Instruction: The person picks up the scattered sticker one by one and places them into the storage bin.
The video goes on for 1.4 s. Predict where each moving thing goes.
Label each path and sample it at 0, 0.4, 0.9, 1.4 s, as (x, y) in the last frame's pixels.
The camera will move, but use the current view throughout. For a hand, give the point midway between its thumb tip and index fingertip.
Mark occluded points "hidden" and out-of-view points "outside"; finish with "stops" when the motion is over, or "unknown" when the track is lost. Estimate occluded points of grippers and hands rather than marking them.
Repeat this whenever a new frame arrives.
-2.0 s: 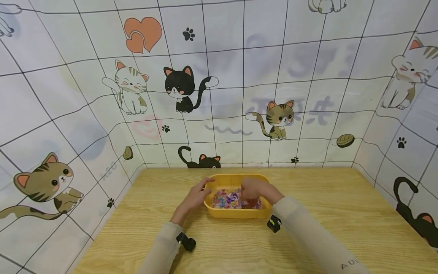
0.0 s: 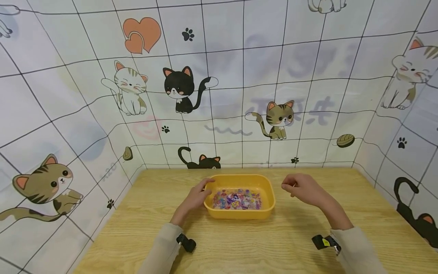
right hand: (284, 188) (291, 191) (294, 193) (295, 194)

